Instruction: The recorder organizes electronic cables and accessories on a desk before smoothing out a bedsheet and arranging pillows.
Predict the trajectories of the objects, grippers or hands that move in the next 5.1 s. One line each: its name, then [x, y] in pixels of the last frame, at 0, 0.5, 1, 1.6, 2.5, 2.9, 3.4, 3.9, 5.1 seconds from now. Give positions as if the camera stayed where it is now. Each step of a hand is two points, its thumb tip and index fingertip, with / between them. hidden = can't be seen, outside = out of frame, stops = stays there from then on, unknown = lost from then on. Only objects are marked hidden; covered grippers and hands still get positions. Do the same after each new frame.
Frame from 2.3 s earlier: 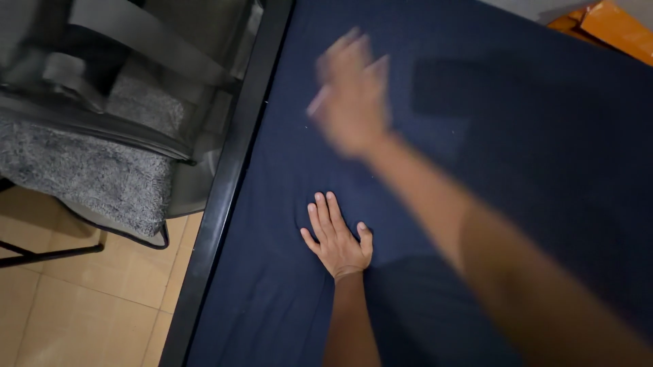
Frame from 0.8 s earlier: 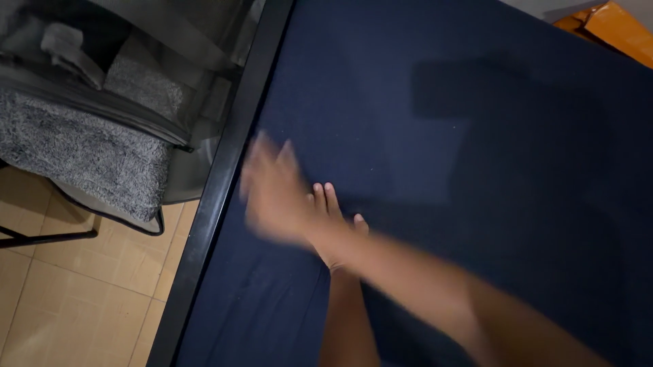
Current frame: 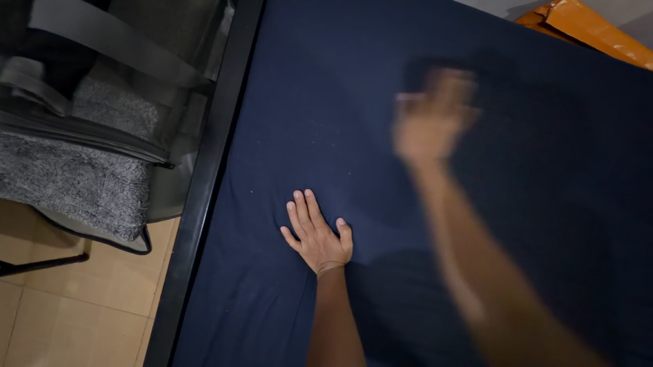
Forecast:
left hand: [337, 218]/[306, 192] [337, 217]/[306, 193] [334, 221]/[303, 198] [346, 231]/[319, 203] outside [370, 318]/[353, 294] [447, 336]/[443, 306] [448, 320]/[435, 298] unknown
right hand: [411, 100]/[446, 74] [378, 88]/[368, 76] [423, 64]/[447, 49] [534, 168]/[554, 152] outside [481, 288]/[505, 274] outside outside outside

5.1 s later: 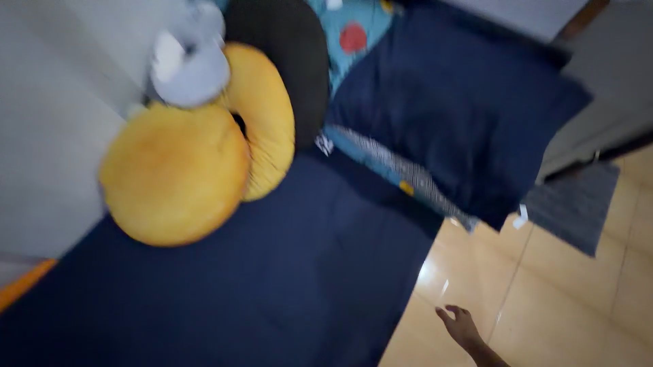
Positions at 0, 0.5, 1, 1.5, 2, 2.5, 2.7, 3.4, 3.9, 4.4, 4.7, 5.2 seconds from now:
right hand: [435, 305]/[445, 303] [340, 181]/[338, 177] [299, 156]/[293, 160] [279, 158]/[266, 166] [256, 161]/[245, 171] [253, 162]/[243, 175] [253, 161]/[242, 174] [244, 156]/[232, 161] [257, 150]/[242, 158] [334, 126]/[312, 131] [403, 110]/[373, 113] [528, 112]/[486, 112]

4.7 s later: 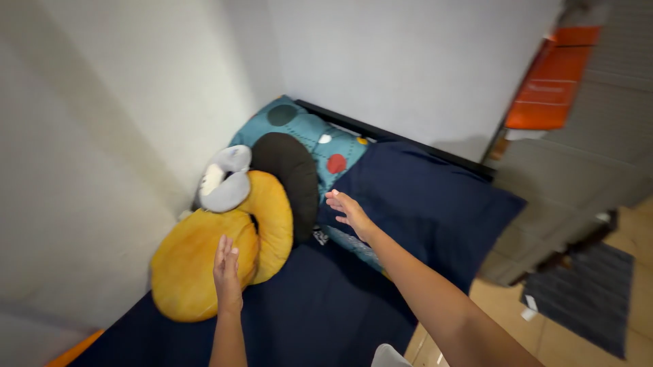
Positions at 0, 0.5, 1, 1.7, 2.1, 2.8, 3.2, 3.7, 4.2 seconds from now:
left hand: [233, 250]/[225, 236] [303, 215]/[298, 201] [334, 201]/[329, 188] [313, 208]/[307, 195] [274, 227]/[265, 213] [182, 356]/[162, 341] outside outside outside
right hand: [335, 192]/[326, 195] [416, 187]/[402, 188] [453, 186]/[439, 187] [434, 188]/[419, 189] [393, 186]/[379, 189] [305, 224]/[292, 229] [247, 263]/[235, 272] [180, 357]/[172, 366] outside

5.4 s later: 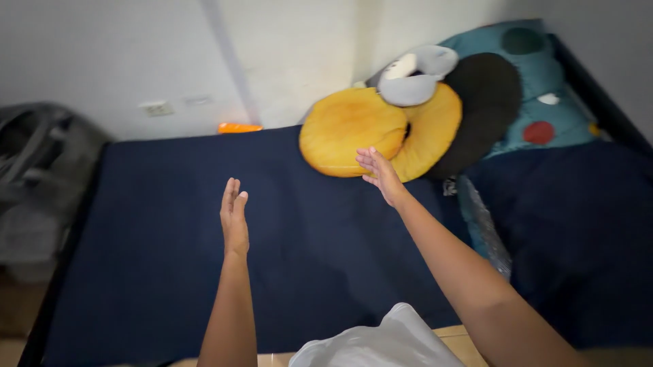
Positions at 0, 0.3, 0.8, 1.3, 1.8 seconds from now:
left hand: [243, 193]/[231, 179] [290, 169]/[281, 154] [335, 157]/[326, 140] [343, 155]/[334, 138] [342, 154]/[333, 138]
right hand: [374, 149]/[357, 150] [423, 144]/[404, 145] [470, 145]/[446, 145] [473, 146]/[449, 146] [480, 143]/[453, 142]

